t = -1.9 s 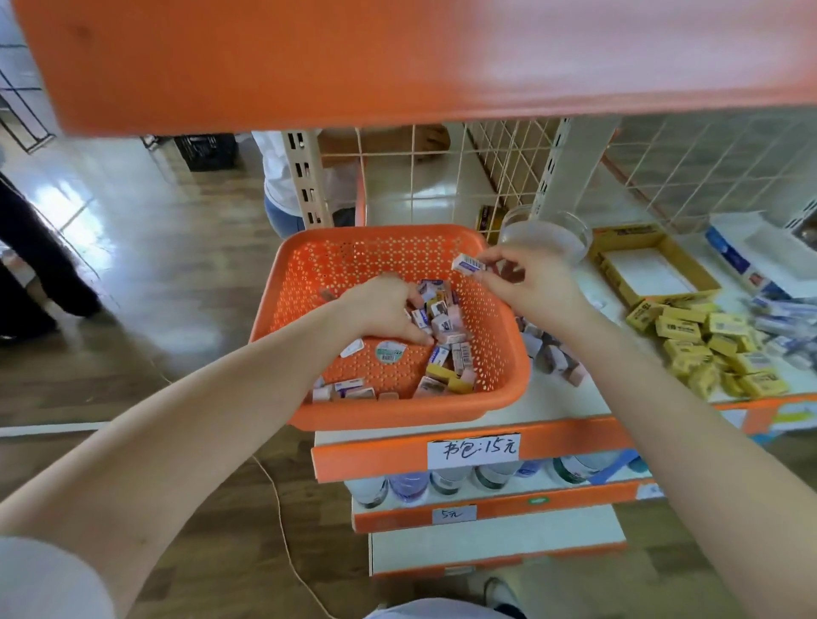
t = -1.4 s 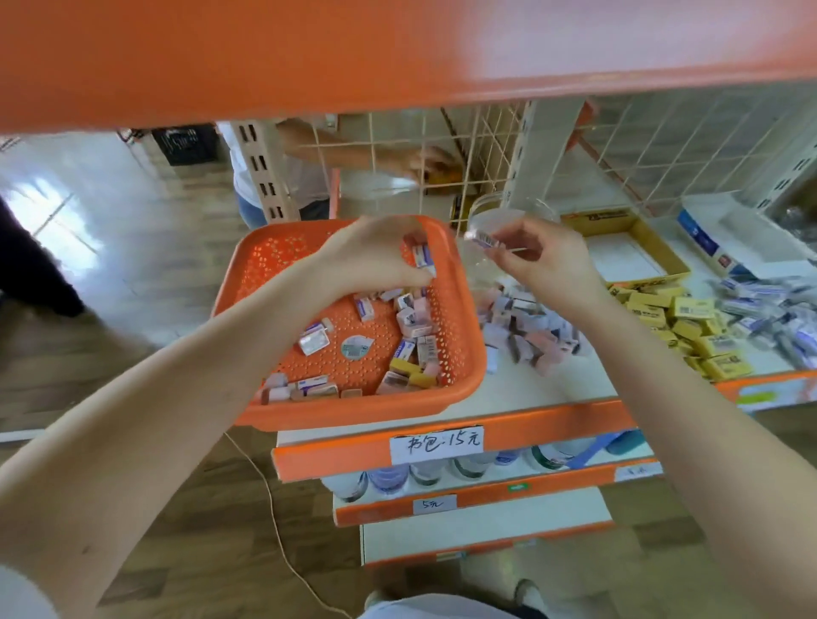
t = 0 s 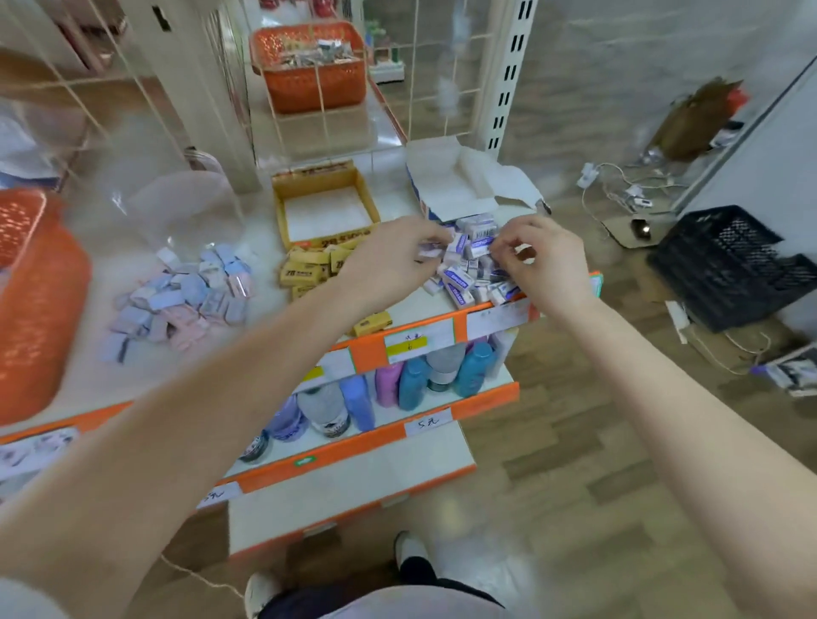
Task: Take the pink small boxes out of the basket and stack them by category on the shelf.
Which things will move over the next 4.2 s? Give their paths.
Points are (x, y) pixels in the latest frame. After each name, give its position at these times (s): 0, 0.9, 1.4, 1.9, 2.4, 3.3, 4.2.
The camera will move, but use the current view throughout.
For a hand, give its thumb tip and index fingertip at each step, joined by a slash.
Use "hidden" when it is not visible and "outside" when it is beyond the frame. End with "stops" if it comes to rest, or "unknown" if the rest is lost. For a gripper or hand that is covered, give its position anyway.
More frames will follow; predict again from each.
small white and purple box: outside outside outside outside outside hidden (439, 235)
small white and purple box: hidden hidden hidden hidden outside (4, 163) (545, 244)
left hand: (437, 256)/(449, 238) (115, 205)/(139, 193) outside outside outside outside (437, 246)/(430, 233)
right hand: (502, 254)/(495, 252) (236, 202)/(224, 201) outside outside outside (9, 181)/(18, 165) (548, 255)/(551, 247)

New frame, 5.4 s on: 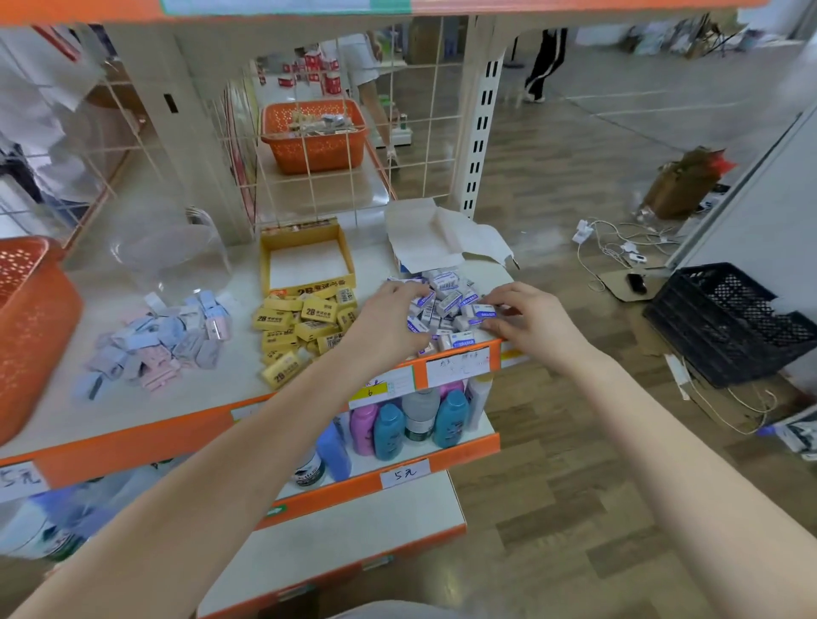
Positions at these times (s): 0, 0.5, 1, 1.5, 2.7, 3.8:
small pink box: hidden hidden hidden hidden (3, 324) outside
left hand: (427, 333)/(429, 283) (434, 344)/(433, 284) (384, 316)/(384, 268) (71, 306)/(74, 266) outside outside
right hand: (486, 324)/(480, 304) (501, 311)/(477, 283) (465, 283)/(446, 264) (213, 281)/(184, 269) (1, 331)/outside outside

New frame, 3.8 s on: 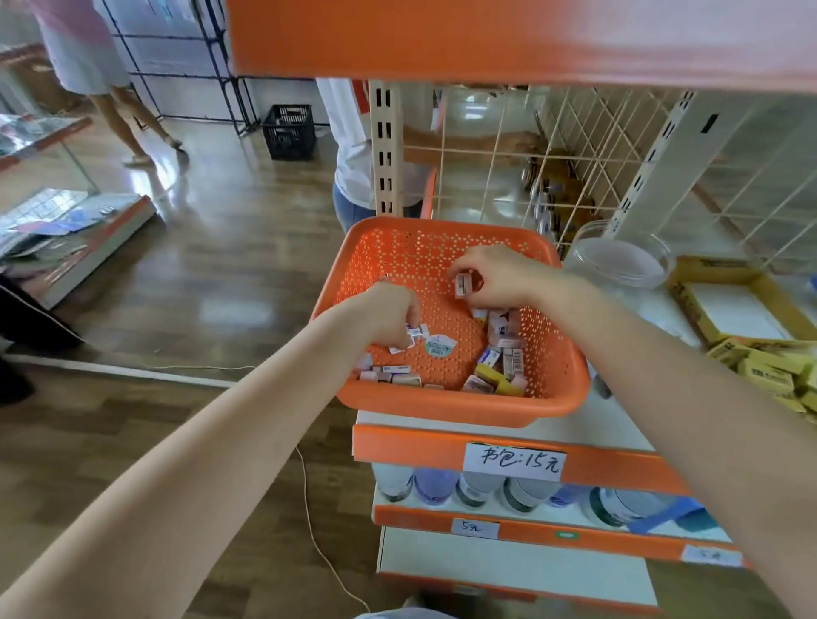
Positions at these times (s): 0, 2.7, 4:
small pink box: (411, 332) (401, 330) (613, 321)
small pale blue box: hidden (442, 343) (664, 334)
left hand: (406, 341)/(416, 324) (401, 351)/(407, 321) (612, 338)/(644, 303)
right hand: (460, 298)/(443, 273) (449, 360)/(434, 332) (663, 349)/(658, 313)

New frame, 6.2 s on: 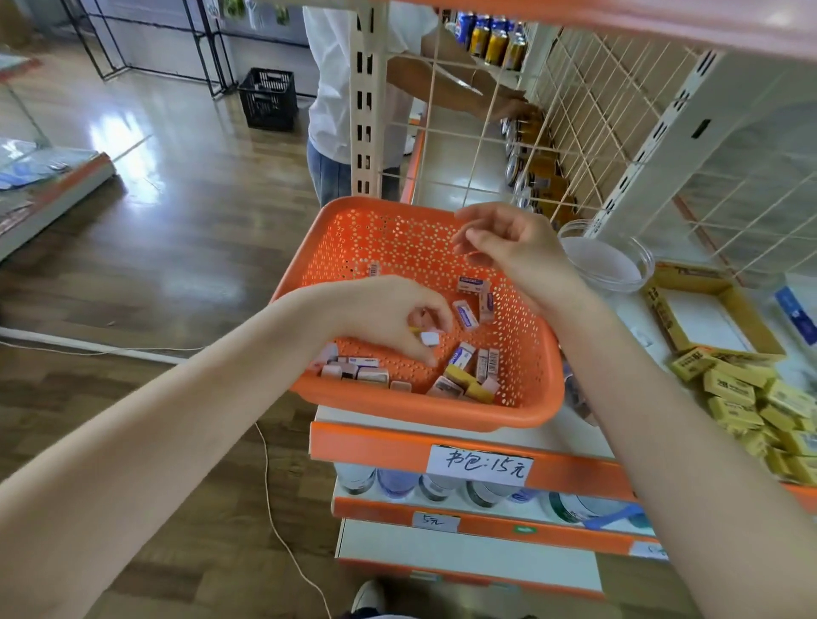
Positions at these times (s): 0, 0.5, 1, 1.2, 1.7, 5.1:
small yellow box: hidden (447, 343) (436, 329) stops
right hand: (469, 235)/(455, 220) (460, 240)/(445, 224) (455, 244)/(442, 229) (439, 265)/(431, 248) (434, 351)/(398, 314) (449, 349)/(411, 311)

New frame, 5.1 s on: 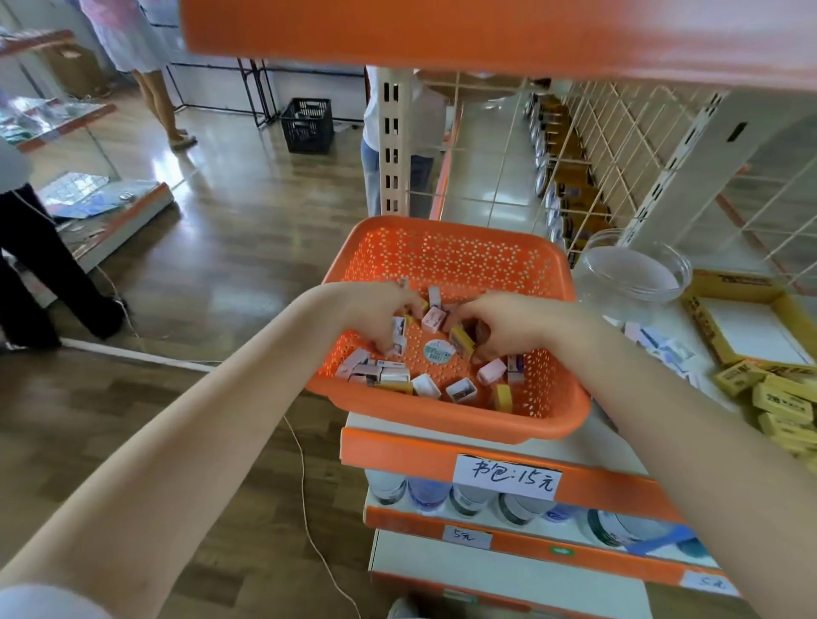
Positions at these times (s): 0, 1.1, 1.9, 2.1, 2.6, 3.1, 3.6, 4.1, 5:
small pale blue box: hidden (409, 308) (413, 277) (420, 278) (620, 304) (620, 326) hidden hidden hidden
small pink box: (434, 318) (434, 318) (443, 346) (452, 312) (665, 305) (657, 344) hidden hidden hidden
small white and purple box: hidden hidden hidden hidden hidden hidden (449, 309) (449, 309) (491, 260)
small white and purple box: hidden hidden hidden hidden hidden hidden (472, 321) (472, 321) (558, 263)
left hand: (392, 340)/(420, 310) (399, 305)/(415, 295) (402, 271)/(416, 264) (410, 273)/(425, 264) (618, 289)/(624, 283) (621, 328)/(629, 311) (486, 273)/(495, 238) (415, 310)/(439, 282) (500, 264)/(506, 226)
right hand: (475, 360)/(438, 322) (447, 335)/(425, 295) (448, 354)/(433, 340) (451, 324)/(428, 300) (661, 318)/(646, 292) (675, 349)/(652, 312) (566, 270)/(545, 257) (494, 314)/(465, 310) (572, 272)/(575, 259)

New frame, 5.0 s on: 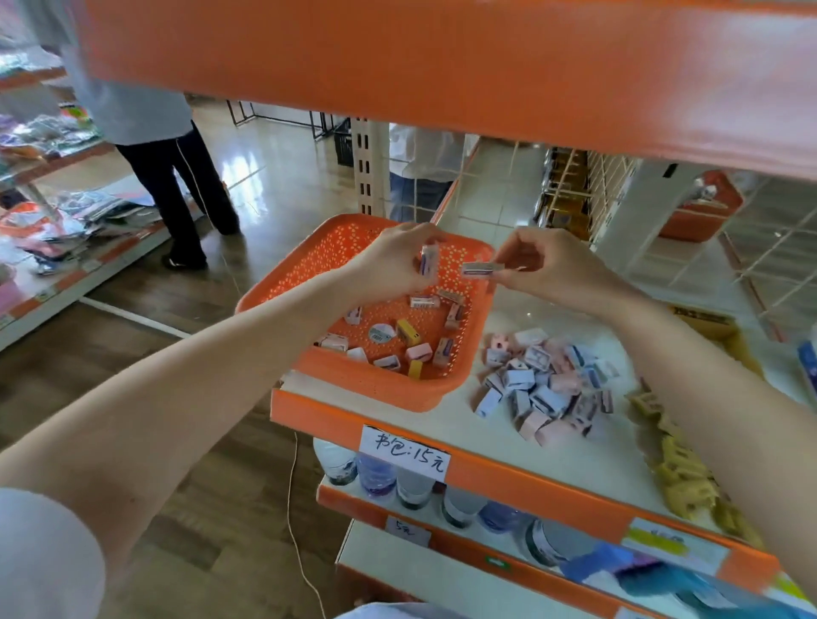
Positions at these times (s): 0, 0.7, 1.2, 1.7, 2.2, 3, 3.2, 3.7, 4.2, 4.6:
small white and purple box: (429, 262) outside outside hidden hidden hidden hidden hidden hidden hidden
small white and purple box: (480, 269) outside outside hidden hidden hidden hidden hidden hidden hidden
small yellow box: (369, 295) (369, 295) (369, 295) (369, 295) (369, 294) (369, 293) (377, 292) (379, 294) (503, 270) (699, 385)
small yellow box: (407, 332) (407, 332) (407, 332) (407, 332) (407, 332) (407, 332) (412, 339) (408, 320) (569, 280) (759, 415)
left hand: (434, 266)/(447, 234) outside outside (784, 409)/(814, 412) (450, 301)/(479, 293) (344, 304)/(371, 282) (365, 306)/(383, 270) (367, 305)/(382, 278) (493, 284)/(518, 259) (698, 405)/(724, 367)
right hand: (486, 277)/(491, 266) outside outside outside (542, 308)/(529, 298) (404, 305)/(401, 290) (404, 325)/(401, 312) (407, 329)/(402, 314) (564, 298)/(556, 261) (767, 437)/(749, 399)

